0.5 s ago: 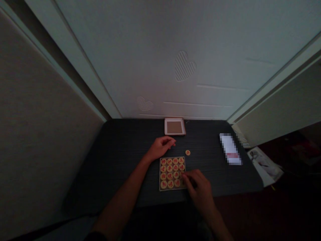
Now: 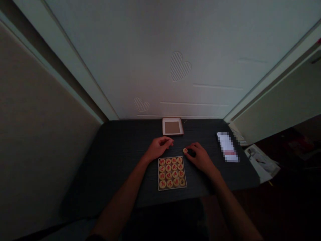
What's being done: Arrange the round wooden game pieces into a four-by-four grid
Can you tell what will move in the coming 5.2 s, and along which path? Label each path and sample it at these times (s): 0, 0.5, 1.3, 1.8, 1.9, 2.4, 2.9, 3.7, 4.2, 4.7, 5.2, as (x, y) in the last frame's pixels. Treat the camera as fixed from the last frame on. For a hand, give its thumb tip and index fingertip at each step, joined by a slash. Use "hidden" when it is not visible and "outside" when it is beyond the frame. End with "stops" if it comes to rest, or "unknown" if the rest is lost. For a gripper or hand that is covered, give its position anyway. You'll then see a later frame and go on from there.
round wooden game piece: (185, 151) (175, 141) (175, 141) (175, 143) (175, 143) (175, 141) stops
right hand: (186, 153)/(185, 150) (176, 145)/(175, 139) (177, 144)/(175, 139) stops

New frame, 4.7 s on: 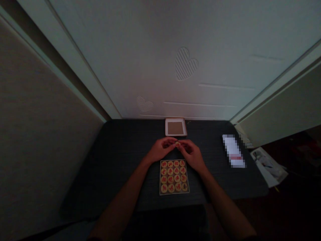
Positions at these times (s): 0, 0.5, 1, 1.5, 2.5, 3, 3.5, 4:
round wooden game piece: (178, 144) (179, 143) (186, 163) (186, 187) (186, 189) (185, 188) (185, 185) (184, 176)
square tray of wooden game pieces: (174, 176) (174, 176) (174, 176) (174, 176) (174, 176) (174, 176) (174, 173) (174, 165)
round wooden game piece: (178, 187) (178, 187) (178, 187) (178, 187) (178, 187) (178, 187) (178, 185) (178, 176)
left hand: (177, 146)/(177, 141) (176, 146)/(177, 144) (175, 144)/(177, 143) (175, 144)/(177, 143) (175, 144)/(176, 143) (171, 173)/(170, 153) (164, 195)/(165, 161) (166, 183)/(163, 155)
right hand: (180, 147)/(178, 143) (181, 146)/(179, 144) (189, 167)/(188, 166) (187, 187)/(186, 188) (187, 192)/(186, 188) (187, 195)/(187, 180) (187, 191)/(185, 175) (186, 184)/(186, 164)

